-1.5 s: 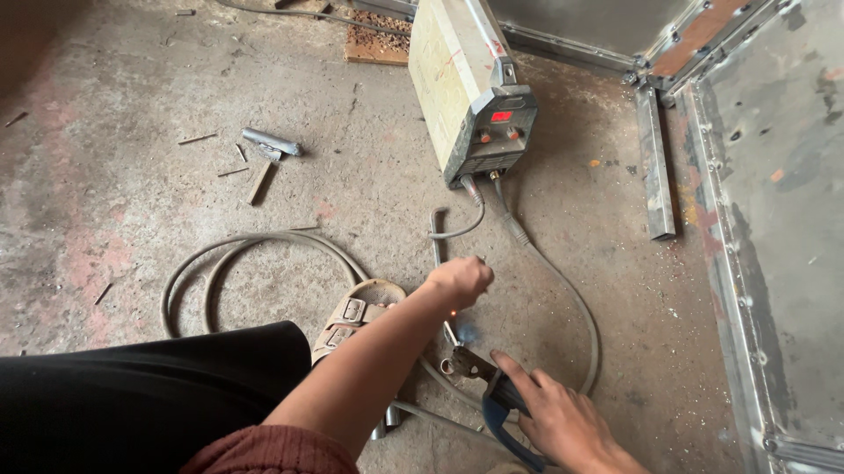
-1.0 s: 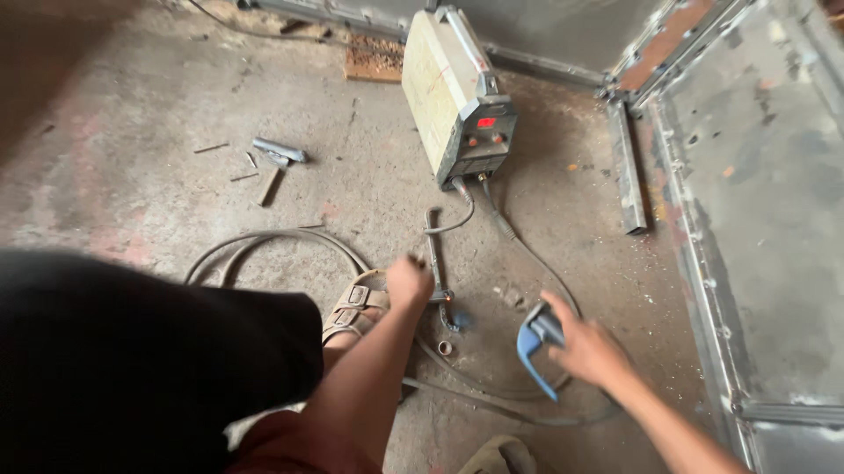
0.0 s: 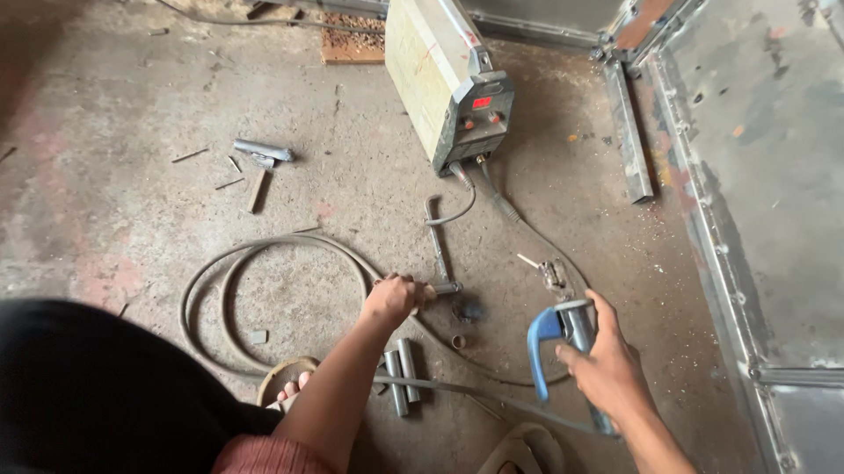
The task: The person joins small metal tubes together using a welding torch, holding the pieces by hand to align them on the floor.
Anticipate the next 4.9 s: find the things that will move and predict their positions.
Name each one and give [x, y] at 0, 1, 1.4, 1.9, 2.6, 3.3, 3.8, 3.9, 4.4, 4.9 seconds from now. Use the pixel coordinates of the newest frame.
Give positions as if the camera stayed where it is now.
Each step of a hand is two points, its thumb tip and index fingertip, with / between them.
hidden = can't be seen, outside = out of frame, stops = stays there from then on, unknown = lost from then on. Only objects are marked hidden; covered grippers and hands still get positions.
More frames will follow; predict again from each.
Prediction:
blue-handled welding electrode holder: [570, 325] [517, 316] [503, 320] [495, 326] [490, 331] [492, 326] [490, 332] stops
short steel tube: [443, 288] [437, 275] [428, 281] [428, 282] [430, 286] [423, 288] [427, 288] [427, 289] stops
left hand: [420, 295]/[417, 303] [420, 290]/[420, 284] [410, 298]/[411, 290] [410, 295]/[413, 286] [412, 300]/[412, 293] [411, 299]/[416, 281] [414, 305]/[414, 288] [412, 307]/[414, 291] [413, 310]/[413, 292] [407, 303]/[412, 291]
right hand: [556, 348]/[592, 290] [477, 338]/[536, 276] [466, 345]/[520, 278] [459, 353]/[510, 286] [458, 362]/[506, 292] [459, 359]/[509, 295] [461, 362]/[512, 292] [463, 362]/[512, 291] [471, 370]/[515, 306] [468, 368]/[514, 306]

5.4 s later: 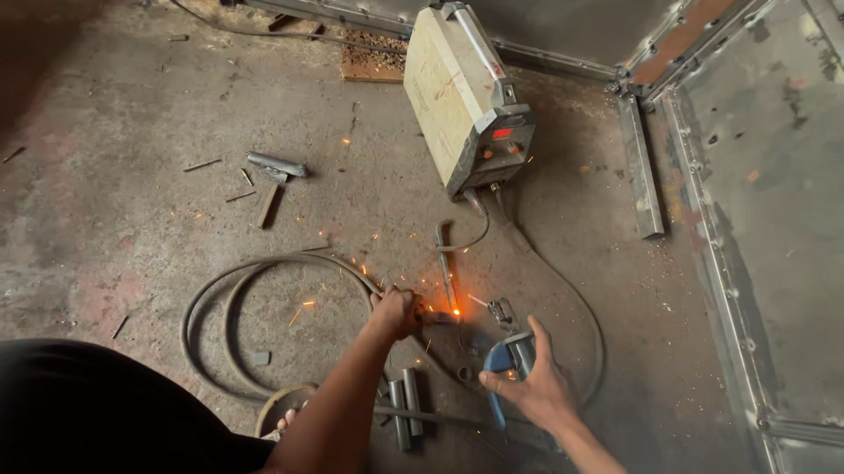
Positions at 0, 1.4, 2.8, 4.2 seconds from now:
blue-handled welding electrode holder: [518, 355] [510, 355] [516, 351] [558, 329]
short steel tube: [440, 317] [443, 308] [440, 306] [454, 290]
left hand: [417, 321]/[415, 307] [430, 310]/[423, 304] [421, 319]/[424, 306] [443, 317]/[444, 306]
right hand: [480, 376]/[536, 316] [476, 382]/[527, 316] [482, 382]/[535, 322] [517, 333]/[581, 302]

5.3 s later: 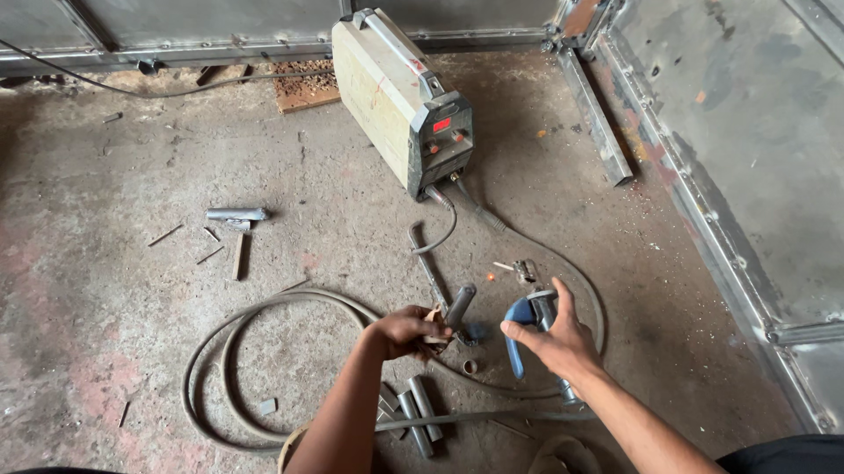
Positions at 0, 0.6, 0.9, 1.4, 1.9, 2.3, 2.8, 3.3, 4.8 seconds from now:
blue-handled welding electrode holder: [541, 311] [510, 337] [507, 339] [507, 341] [510, 342] [518, 322] [521, 320] [524, 316] [579, 346]
short steel tube: [459, 307] [444, 320] [443, 321] [445, 320] [447, 320] [449, 319] [450, 315] [450, 304] [438, 319]
copper ground clamp with cable: [434, 328] [427, 342] [426, 341] [431, 343] [434, 338] [428, 334] [428, 339] [429, 322] [309, 329]
left hand: [447, 330]/[447, 330] [442, 337]/[435, 344] [440, 337]/[433, 345] [442, 340]/[442, 347] [444, 338]/[438, 345] [440, 336]/[434, 339] [439, 336]/[437, 343] [437, 335]/[433, 328] [313, 320]/[314, 327]
right hand: [505, 327]/[563, 282] [480, 368]/[520, 299] [479, 372]/[521, 303] [483, 376]/[522, 306] [486, 373]/[525, 309] [489, 349]/[532, 288] [491, 349]/[535, 285] [492, 345]/[538, 282] [491, 351]/[490, 340]

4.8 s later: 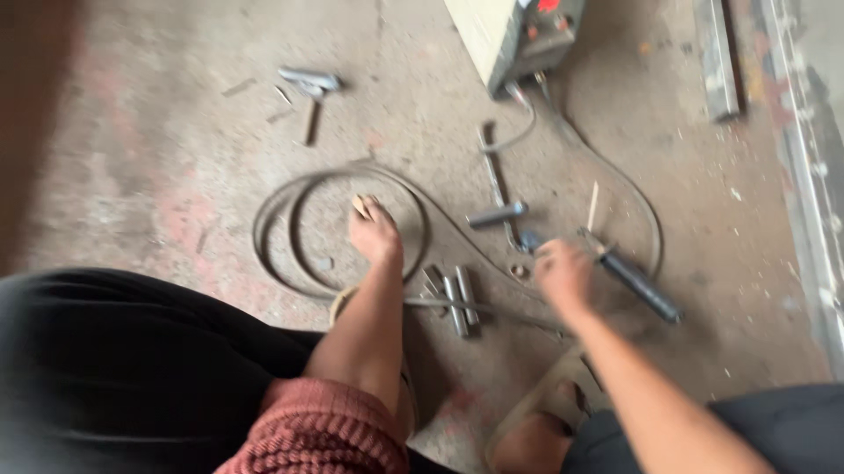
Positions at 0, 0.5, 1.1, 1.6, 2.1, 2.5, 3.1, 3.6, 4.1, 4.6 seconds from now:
blue-handled welding electrode holder: [630, 276] [630, 276] [630, 276] [630, 276] [630, 276] [630, 276] [618, 269] [628, 275] [620, 268] [636, 241]
copper ground clamp with cable: [363, 208] hidden hidden [455, 238] [456, 254] [457, 255] [469, 205] [477, 205] stops
small flat metal strip: hidden hidden hidden [475, 252] [475, 249] [476, 250] [494, 216] [501, 209] [499, 213] [499, 217]
left hand: [369, 199]/[368, 207] [259, 164]/[263, 177] [366, 187]/[367, 205] [464, 230]/[463, 246] [462, 259]/[457, 255] [458, 260]/[456, 260] [481, 216]/[478, 219] [489, 213]/[485, 216] [487, 215]/[485, 219] [482, 217]/[483, 217]

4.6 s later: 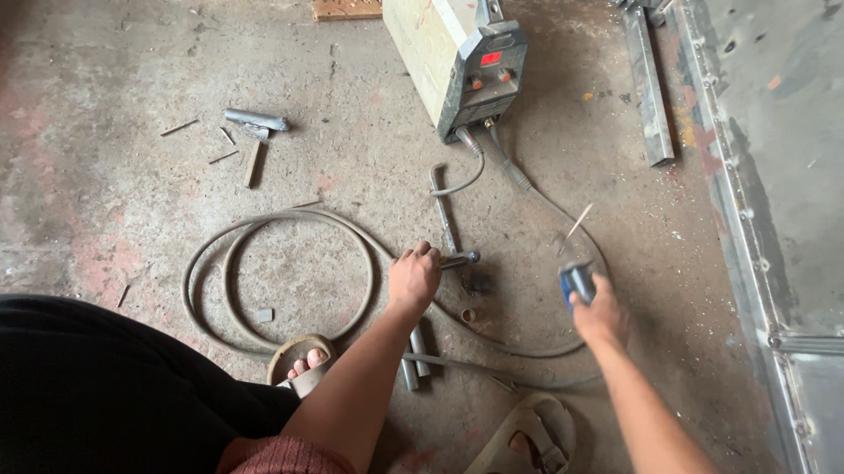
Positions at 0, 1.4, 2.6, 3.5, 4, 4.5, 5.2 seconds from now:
blue-handled welding electrode holder: [579, 284] [526, 299] [509, 304] [520, 305] stops
right hand: [571, 296]/[592, 275] [494, 308]/[548, 278] [481, 333]/[536, 284] [491, 310]/[519, 293] [494, 316]/[541, 286] [496, 320]/[516, 300] [496, 315]/[536, 291]

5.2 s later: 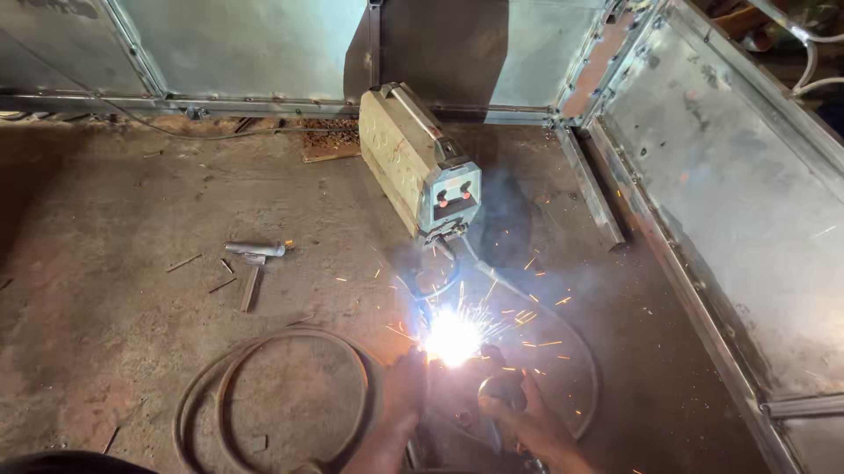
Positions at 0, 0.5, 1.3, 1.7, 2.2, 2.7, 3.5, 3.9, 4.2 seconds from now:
blue-handled welding electrode holder: [505, 391] [511, 375] [509, 387] [509, 389] [510, 386] [511, 376] [517, 368] stops
left hand: [428, 364]/[420, 360] [425, 363]/[423, 356] [423, 360]/[424, 355] [423, 363]/[424, 358] [423, 358]/[421, 353] [424, 361]/[422, 357] [410, 356]/[407, 347] [426, 347]/[423, 347] [435, 374]/[419, 353]
right hand: [485, 400]/[520, 373] [485, 390]/[535, 351] [488, 389]/[507, 383] [489, 387]/[504, 380] [492, 388]/[511, 371] [487, 377]/[529, 352] [494, 372]/[515, 363] stops

